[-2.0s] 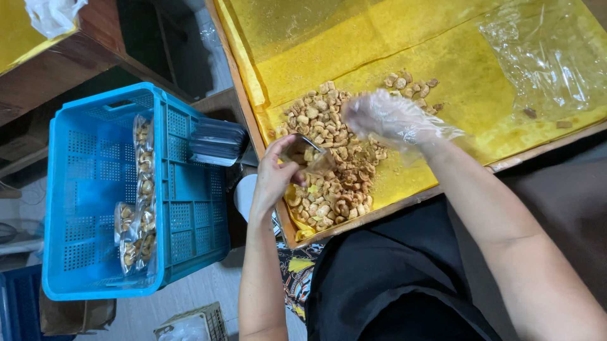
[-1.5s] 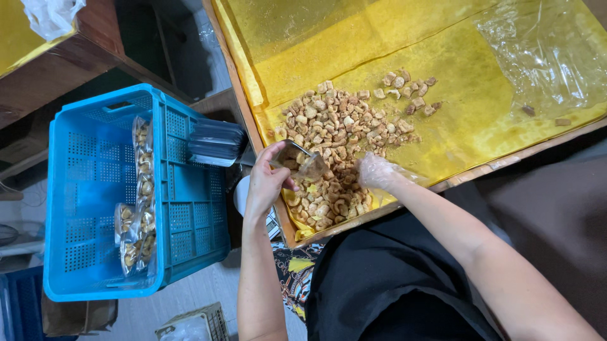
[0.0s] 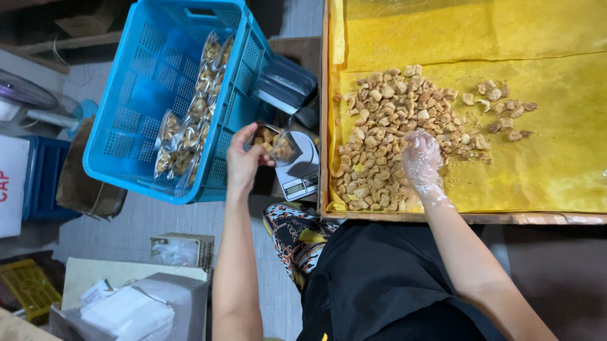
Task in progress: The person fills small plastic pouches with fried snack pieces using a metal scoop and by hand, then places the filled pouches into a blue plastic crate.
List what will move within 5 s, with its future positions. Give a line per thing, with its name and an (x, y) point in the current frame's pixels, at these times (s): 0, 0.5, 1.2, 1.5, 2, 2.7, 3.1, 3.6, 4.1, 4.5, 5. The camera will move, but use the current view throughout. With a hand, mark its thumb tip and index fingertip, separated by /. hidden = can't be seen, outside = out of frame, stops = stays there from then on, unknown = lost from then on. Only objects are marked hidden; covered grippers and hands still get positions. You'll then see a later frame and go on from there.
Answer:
clear plastic snack pouch: (276, 145) (284, 147) (283, 151) (283, 151) (283, 151) (276, 135) (308, 182) (336, 230) (333, 233) (331, 228) (316, 232)
left hand: (261, 149)/(256, 125) (269, 148)/(263, 130) (260, 249)/(229, 245) (243, 212)/(239, 216) (271, 174)/(251, 155) (248, 120)/(237, 126) (282, 149)/(273, 150) (313, 191)/(314, 169) (329, 185)/(318, 179) (286, 195)/(282, 194) (284, 198)/(300, 195)
right hand: (410, 148)/(409, 141) (408, 150)/(409, 142) (408, 150)/(407, 143) (410, 152)/(409, 145) (410, 152)/(410, 143) (407, 154)/(407, 145) (352, 147)/(346, 135) (340, 184)/(334, 175) (332, 184)/(332, 181) (339, 181)/(336, 176) (305, 183)/(302, 182)

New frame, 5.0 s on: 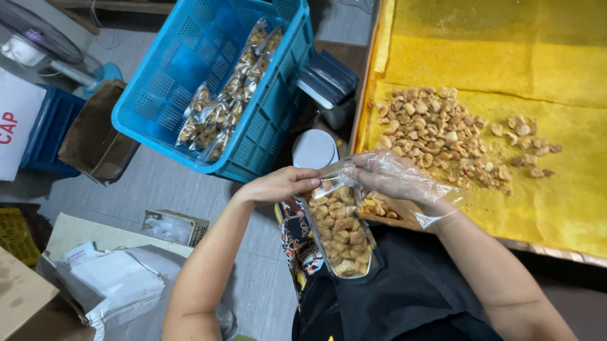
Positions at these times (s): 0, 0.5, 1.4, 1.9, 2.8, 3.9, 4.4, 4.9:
clear plastic snack pouch: (340, 223) (175, 47) (214, 81) (217, 76) stops
clear plastic snack pouch: hidden hidden hidden hidden (318, 96) (406, 121) (431, 133) (431, 131)
left hand: (320, 183)/(331, 184) (144, 56)/(151, 18) (208, 82)/(208, 76) (195, 60)/(189, 60) (310, 107)/(311, 109) (419, 164)/(416, 164) (422, 162)/(426, 161) (414, 163)/(438, 138)
right hand: (345, 171)/(339, 170) (170, 26)/(152, 10) (217, 68)/(208, 63) (244, 16)/(235, 6) (408, 107)/(406, 97) (441, 165)/(426, 164) (428, 160)/(428, 168) (452, 139)/(446, 146)

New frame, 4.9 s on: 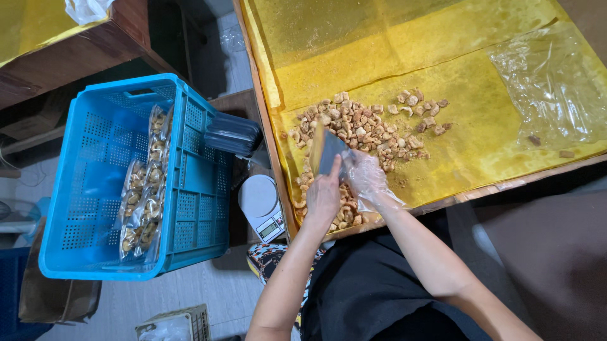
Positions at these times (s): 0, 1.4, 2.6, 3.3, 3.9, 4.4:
clear plastic snack pouch: (328, 152) (329, 146) (322, 147) (297, 154) (293, 152) (305, 159)
left hand: (331, 182)/(338, 154) (297, 152)/(296, 158) (320, 167)/(322, 158) (274, 161)/(277, 132) (277, 168)/(280, 139) (294, 174)/(296, 141)
right hand: (344, 153)/(346, 158) (359, 146)/(360, 143) (324, 150)/(316, 149) (297, 213)/(288, 188) (311, 225)/(300, 208) (343, 158)/(343, 157)

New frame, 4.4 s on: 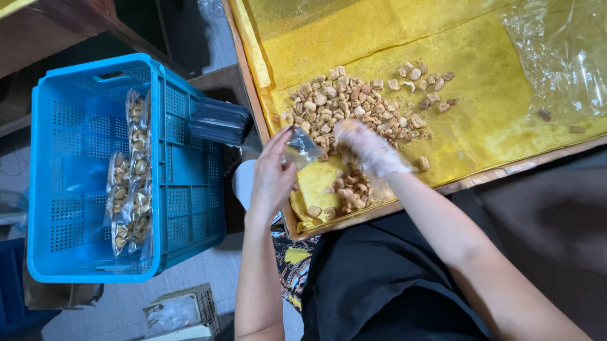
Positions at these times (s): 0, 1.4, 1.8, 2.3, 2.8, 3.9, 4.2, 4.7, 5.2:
clear plastic snack pouch: (300, 148) (286, 137) (281, 148) (290, 150) (336, 143) (289, 162) (295, 157) (292, 160) (303, 161)
left hand: (288, 165)/(288, 128) (274, 152)/(263, 122) (272, 159)/(262, 133) (284, 165)/(271, 134) (333, 157)/(321, 124) (276, 173)/(264, 146) (280, 170)/(269, 143) (280, 173)/(269, 146) (293, 174)/(282, 145)
right hand: (340, 141)/(340, 139) (332, 199)/(310, 195) (369, 210)/(342, 193) (347, 181)/(340, 172) (343, 132)/(333, 105) (375, 185)/(381, 164) (365, 136)/(362, 131) (372, 157)/(366, 151) (351, 153)/(347, 148)

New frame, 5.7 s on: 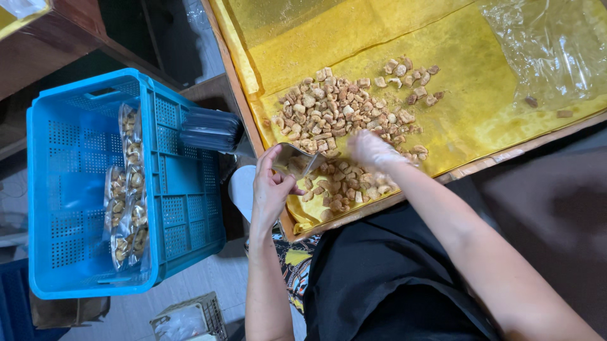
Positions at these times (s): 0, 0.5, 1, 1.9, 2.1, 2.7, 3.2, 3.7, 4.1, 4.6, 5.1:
clear plastic snack pouch: (298, 162) (306, 154) (291, 178) (293, 182) (291, 182) (296, 180) (308, 155) (317, 156) (290, 174) (293, 177) (305, 161)
left hand: (291, 178)/(279, 148) (316, 167)/(305, 135) (284, 197)/(265, 161) (285, 200)/(269, 166) (286, 200)/(269, 167) (290, 198)/(273, 163) (315, 167)/(303, 132) (305, 171)/(297, 136) (280, 188)/(266, 157) (284, 191)/(269, 158) (307, 181)/(301, 146)
right hand: (347, 151)/(347, 147) (315, 161)/(299, 142) (360, 156)/(358, 159) (329, 158)/(318, 143) (331, 160)/(318, 141) (328, 154)/(320, 147) (292, 144)/(295, 132) (338, 111)/(326, 102) (376, 180)/(375, 165) (358, 179)/(345, 170) (303, 175)/(290, 150)

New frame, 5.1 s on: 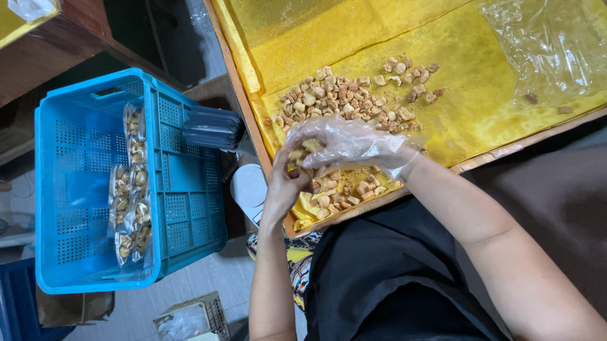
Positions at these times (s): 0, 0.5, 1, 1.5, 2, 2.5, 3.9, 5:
clear plastic snack pouch: (303, 157) (310, 162) (311, 164) (314, 153) (315, 159) (309, 164) (233, 187) (232, 188)
left hand: (306, 176)/(300, 142) (302, 176)/(293, 144) (302, 178)/(294, 145) (315, 170)/(309, 137) (304, 170)/(306, 137) (297, 177)/(301, 146) (217, 194)/(206, 179) (230, 202)/(211, 192)
right hand: (300, 168)/(288, 145) (401, 165)/(397, 161) (371, 177)/(369, 173) (300, 128)/(296, 116) (337, 116)/(332, 109) (383, 114)/(375, 104) (404, 137)/(403, 127) (403, 136)/(402, 126)

